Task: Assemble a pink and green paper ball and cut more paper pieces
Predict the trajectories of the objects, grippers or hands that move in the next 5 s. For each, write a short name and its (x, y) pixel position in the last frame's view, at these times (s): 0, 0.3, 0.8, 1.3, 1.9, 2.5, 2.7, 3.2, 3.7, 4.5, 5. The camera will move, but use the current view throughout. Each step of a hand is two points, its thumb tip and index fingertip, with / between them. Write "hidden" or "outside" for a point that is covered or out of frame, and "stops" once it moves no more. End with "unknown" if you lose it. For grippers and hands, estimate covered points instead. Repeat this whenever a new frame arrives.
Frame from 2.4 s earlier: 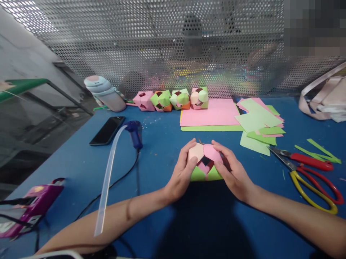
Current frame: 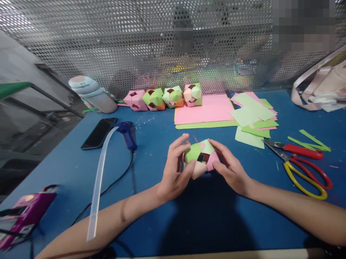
left hand: (193, 163)/(191, 146) (193, 161)/(191, 143) (199, 172)/(202, 153) (200, 171)/(203, 154) (197, 169)/(202, 156) (195, 165)/(200, 155) (195, 165)/(200, 155) (195, 164)/(199, 154) (200, 165)/(198, 156) (190, 161)/(197, 147) (193, 161)/(195, 146)
right hand: (213, 161)/(209, 141) (213, 169)/(209, 146) (210, 170)/(209, 145) (213, 163)/(207, 145) (216, 161)/(208, 145) (217, 160)/(207, 146) (217, 160)/(208, 146) (216, 161)/(207, 146) (217, 161)/(207, 147) (212, 165)/(207, 143) (212, 167)/(208, 146)

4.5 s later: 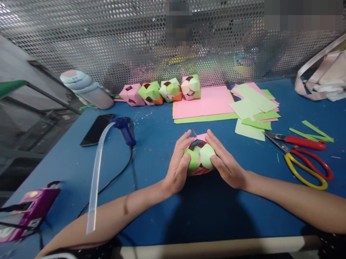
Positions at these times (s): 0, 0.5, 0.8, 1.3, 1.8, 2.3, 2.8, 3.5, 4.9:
left hand: (188, 155)/(195, 140) (191, 155)/(193, 140) (190, 154)/(193, 140) (196, 162)/(198, 145) (192, 159)/(196, 146) (190, 156)/(196, 145) (188, 158)/(194, 140) (191, 159)/(194, 142) (205, 185)/(201, 151)
right hand: (211, 158)/(205, 136) (211, 160)/(206, 139) (208, 169)/(206, 141) (206, 172)/(205, 141) (212, 163)/(206, 142) (209, 164)/(203, 141) (206, 166)/(203, 140) (207, 163)/(207, 136) (212, 183)/(203, 142)

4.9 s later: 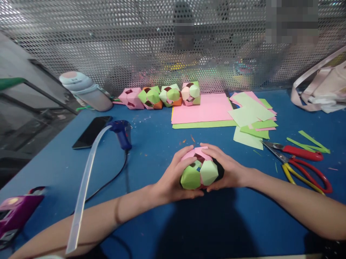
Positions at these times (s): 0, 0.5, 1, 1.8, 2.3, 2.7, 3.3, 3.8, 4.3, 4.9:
pink and green paper ball: (200, 169) (199, 166) (199, 160) (189, 160) (190, 163) (191, 157) (194, 153) (196, 155) stops
left hand: (201, 195)/(198, 158) (203, 192)/(198, 152) (187, 147)/(200, 140) (182, 144)/(191, 136) (177, 154)/(182, 132) (188, 160)/(189, 134) (190, 162)/(188, 130) (188, 162)/(190, 134) (191, 166)/(192, 136) (190, 167)/(191, 138)
right hand: (209, 193)/(201, 150) (207, 183)/(199, 148) (212, 137)/(197, 141) (193, 178)/(184, 157) (202, 182)/(196, 157) (202, 176)/(196, 145) (202, 159)/(202, 127) (203, 158)/(202, 132) stops

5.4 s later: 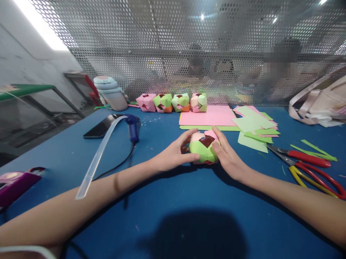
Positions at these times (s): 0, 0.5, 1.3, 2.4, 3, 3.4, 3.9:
left hand: (201, 156)/(200, 130) (202, 162)/(202, 132) (197, 178)/(198, 140) (195, 146)/(198, 133) (200, 145)/(192, 127) (201, 154)/(200, 133) (200, 176)/(203, 136)
right hand: (213, 143)/(213, 127) (206, 155)/(212, 130) (215, 149)/(212, 136) (207, 169)/(207, 127) (218, 130)/(210, 132) (213, 161)/(207, 130) (217, 177)/(208, 133)

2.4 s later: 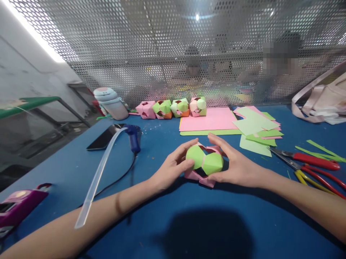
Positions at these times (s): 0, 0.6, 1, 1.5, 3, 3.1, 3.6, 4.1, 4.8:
pink and green paper ball: (204, 164) (207, 159) (208, 160) (209, 161) (207, 157) (207, 157) (208, 153) (206, 155) (205, 155)
left hand: (195, 158)/(198, 141) (200, 155)/(192, 135) (202, 164)/(200, 141) (202, 187)/(203, 146) (196, 182)/(200, 145) (196, 181)/(199, 144) (193, 167)/(194, 135) unknown
right hand: (208, 180)/(207, 135) (218, 138)/(210, 139) (214, 171)/(207, 138) (219, 188)/(208, 143) (221, 177)/(215, 148) (221, 175)/(215, 147) (217, 175)/(215, 131) (215, 150)/(212, 135) (216, 148)/(211, 133)

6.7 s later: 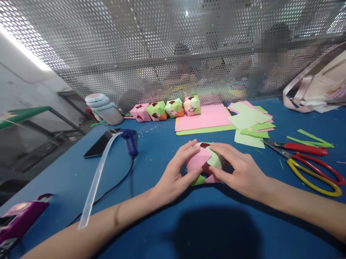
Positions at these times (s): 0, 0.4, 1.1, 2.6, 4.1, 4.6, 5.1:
pink and green paper ball: (204, 164) (205, 165) (203, 165) (205, 169) (211, 156) (206, 146) (196, 132)
left hand: (199, 169)/(201, 148) (197, 169)/(205, 155) (198, 170)/(204, 155) (199, 198)/(202, 160) (202, 163)/(199, 139) (196, 143)/(196, 130) unknown
right hand: (213, 166)/(208, 147) (216, 170)/(208, 150) (215, 174)/(208, 151) (213, 186)/(206, 152) (216, 166)/(217, 130) (211, 137)/(210, 122) (205, 121)/(205, 114)

